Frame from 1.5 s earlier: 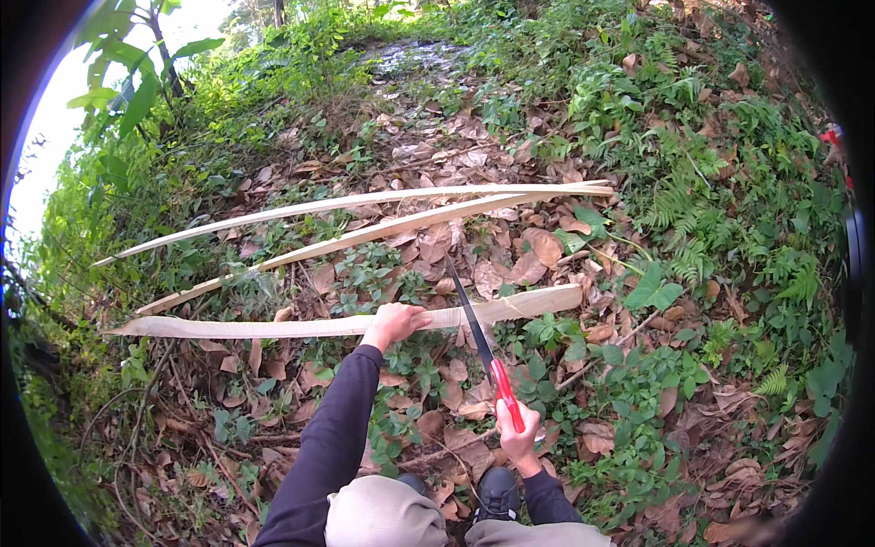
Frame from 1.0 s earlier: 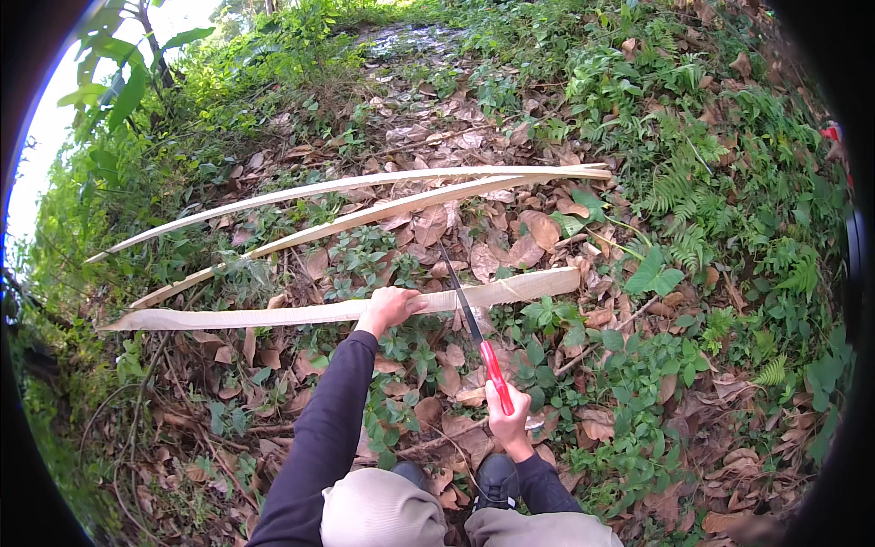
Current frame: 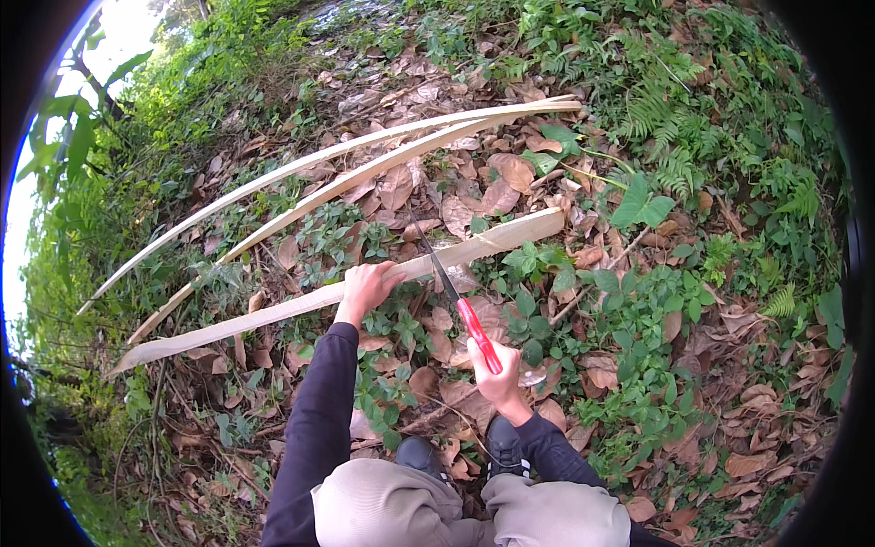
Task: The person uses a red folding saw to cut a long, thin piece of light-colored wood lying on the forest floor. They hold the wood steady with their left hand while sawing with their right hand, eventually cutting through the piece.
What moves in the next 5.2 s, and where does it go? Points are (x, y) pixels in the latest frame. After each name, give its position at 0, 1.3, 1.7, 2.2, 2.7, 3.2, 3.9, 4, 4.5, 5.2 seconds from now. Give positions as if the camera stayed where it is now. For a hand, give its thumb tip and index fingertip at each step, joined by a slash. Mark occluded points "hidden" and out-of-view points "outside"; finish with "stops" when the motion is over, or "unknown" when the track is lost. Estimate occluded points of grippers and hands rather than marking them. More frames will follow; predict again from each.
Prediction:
red-handled saw: (458, 301) (463, 322) (488, 325) (464, 320) (462, 311) (462, 317) (458, 330) (457, 285) (443, 268) (448, 274)
long pale wooden plank: (342, 291) (354, 279) (357, 276) (357, 276) (357, 282) (354, 284) (344, 287) stops
left hand: (407, 276)/(396, 266) (407, 269)/(387, 265) (407, 264)/(381, 267) (402, 263)/(378, 267) (416, 282)/(385, 271) (415, 266)/(390, 272) stops
right hand: (474, 343)/(477, 355) (478, 382)/(482, 393) (494, 385)/(498, 389) (476, 373)/(479, 379) (476, 371)/(480, 380) (467, 372)/(473, 382) (466, 381)/(473, 393) (468, 341)/(473, 354) (450, 325)/(456, 335) (469, 326)/(473, 338)

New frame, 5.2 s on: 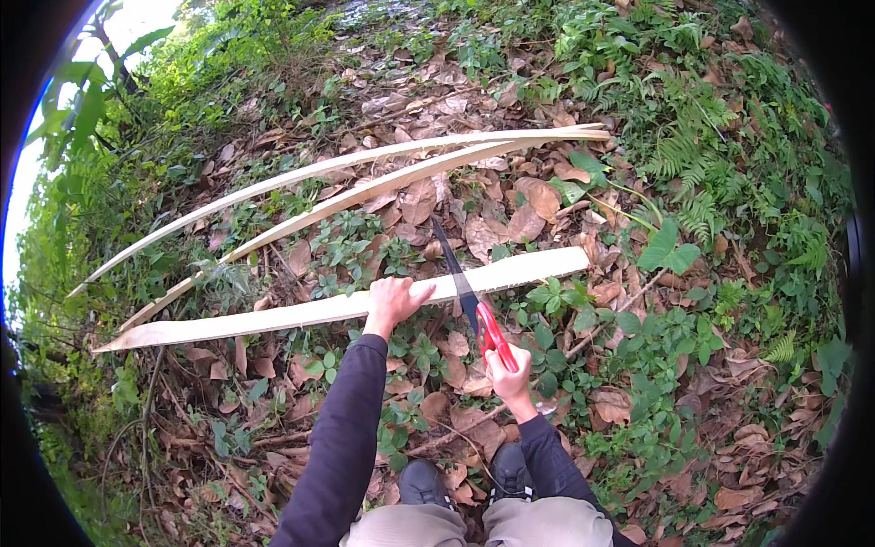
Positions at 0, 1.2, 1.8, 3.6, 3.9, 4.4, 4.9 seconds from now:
red-handled saw: (470, 301) (467, 313) (490, 368) (474, 334) (472, 332) (466, 313) (463, 296)
right hand: (488, 355)/(491, 368) (467, 373)/(473, 384) (502, 434)/(508, 441) (470, 385)/(476, 397) (475, 388)/(479, 398) (475, 374)/(482, 386) (464, 363)/(470, 374)

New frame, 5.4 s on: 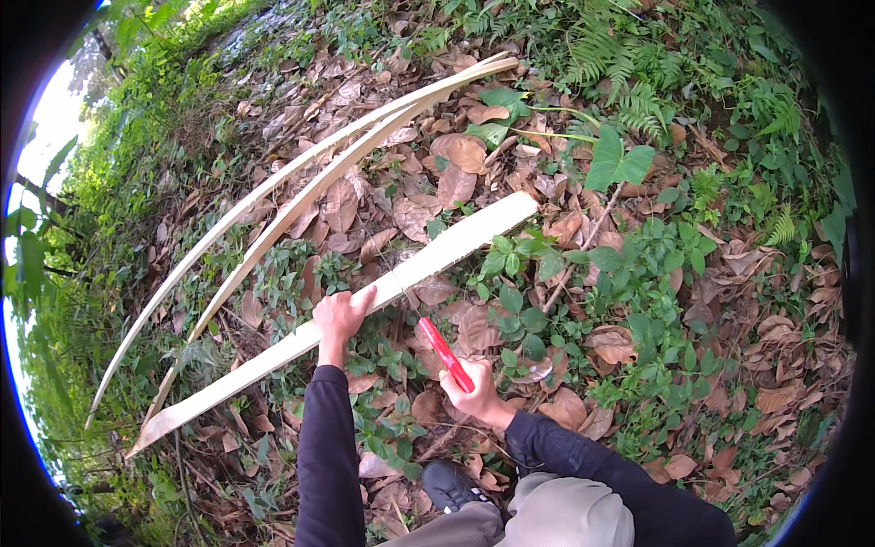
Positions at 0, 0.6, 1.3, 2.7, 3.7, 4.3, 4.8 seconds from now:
red-handled saw: (418, 313) (411, 318) (429, 329) (509, 354) (513, 341) (517, 331) (490, 320)
long pale wooden plank: (321, 327) (324, 322) (317, 335) (324, 333) (316, 335) (316, 325) (308, 312)
left hand: (373, 290)/(349, 307) (370, 287)/(344, 305) (378, 294)/(353, 313) (373, 320)/(357, 304) (339, 339)/(320, 314) (324, 330)/(321, 324) (341, 302)/(314, 305)
right hand: (443, 376)/(454, 384) (430, 382)/(443, 387) (458, 383)/(465, 390) (533, 420)/(543, 427) (541, 406)/(549, 418) (551, 392)/(553, 394) (507, 395)/(524, 394)

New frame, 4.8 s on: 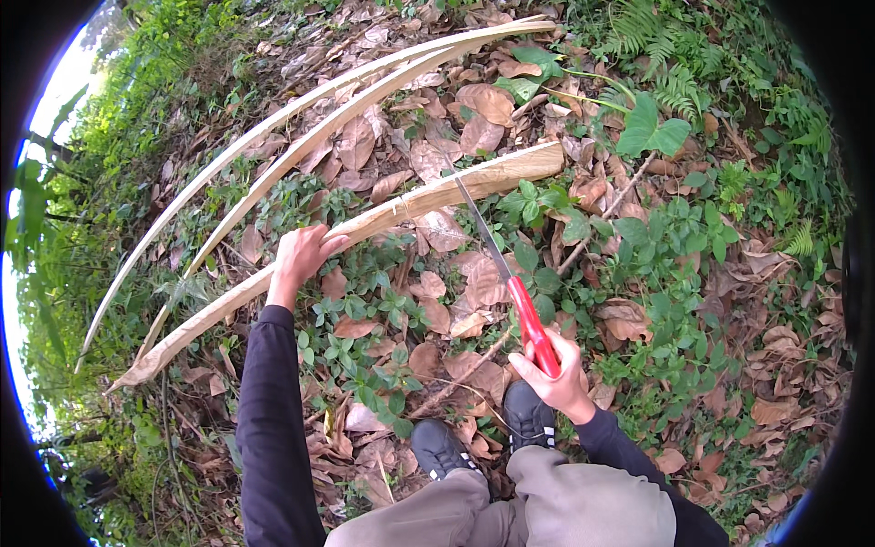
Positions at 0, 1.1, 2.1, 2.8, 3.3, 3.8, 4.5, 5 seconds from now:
red-handled saw: (506, 272) (517, 285) (550, 294) (435, 245) (434, 228) (427, 223) (429, 226) (444, 236)
long pale wooden plank: (313, 249) (301, 289) (294, 301) (315, 285) (319, 285) (318, 284) (313, 288) (312, 286)
left hand: (348, 241)/(320, 243) (341, 272)/(317, 264) (343, 278)/(332, 275) (351, 280)/(320, 287) (352, 280)/(321, 286) (352, 279)/(322, 286) (356, 277)/(324, 289) (359, 273)/(324, 282)
right hand: (516, 355)/(533, 357) (550, 351)/(553, 364) (577, 367)/(578, 376) (470, 309)/(478, 318) (467, 294)/(474, 300) (462, 288)/(471, 296) (462, 287)/(470, 295) (476, 296)/(480, 305)

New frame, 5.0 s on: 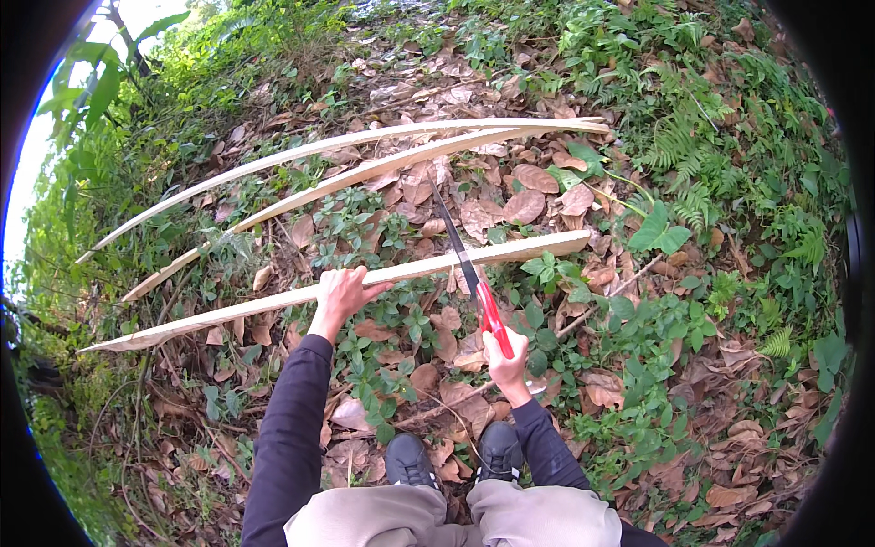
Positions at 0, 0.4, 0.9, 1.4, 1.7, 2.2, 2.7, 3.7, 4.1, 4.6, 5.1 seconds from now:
red-handled saw: (473, 278) (477, 284) (480, 294) (489, 303) (465, 265) (468, 267) (467, 273) (484, 300) (493, 333) (500, 346) (487, 330)
right hand: (484, 333)/(486, 342) (489, 345)/(490, 353) (497, 350)/(497, 359) (503, 368)/(501, 373) (481, 324)/(482, 330) (481, 324)/(483, 332) (478, 326)/(479, 332) (494, 360)/(495, 368) (508, 395)/(511, 405) (520, 411)/(522, 424) (503, 392)/(507, 400)

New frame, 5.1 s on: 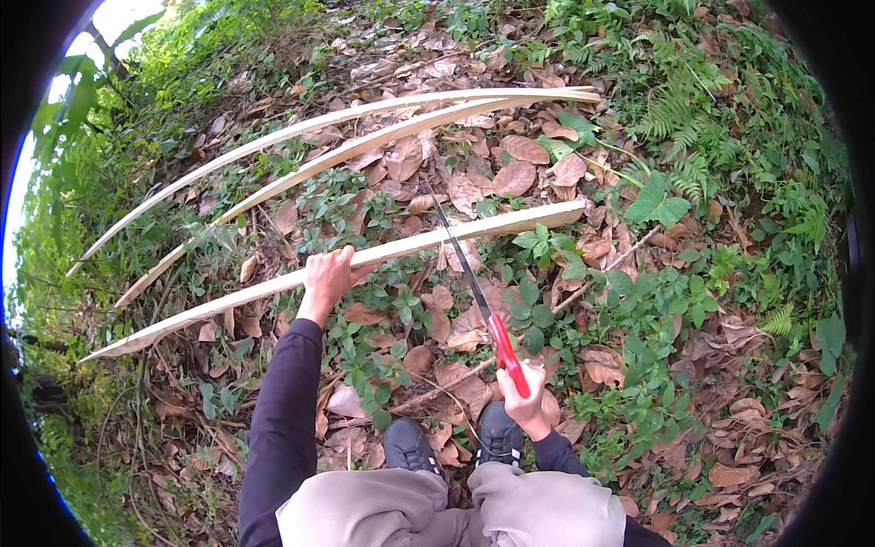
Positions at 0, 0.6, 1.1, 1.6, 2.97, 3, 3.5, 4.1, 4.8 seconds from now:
red-handled saw: (485, 309) (471, 267) (497, 335) (475, 268) (486, 298) (482, 290) (493, 314) (498, 329) (502, 334)
right hand: (504, 374)/(509, 383) (485, 330)/(488, 338) (511, 402)/(515, 411) (490, 330)/(494, 341) (501, 360)/(504, 370) (497, 349)/(501, 360) (500, 383)/(510, 388) (515, 392)/(516, 394) (516, 390)/(519, 397)

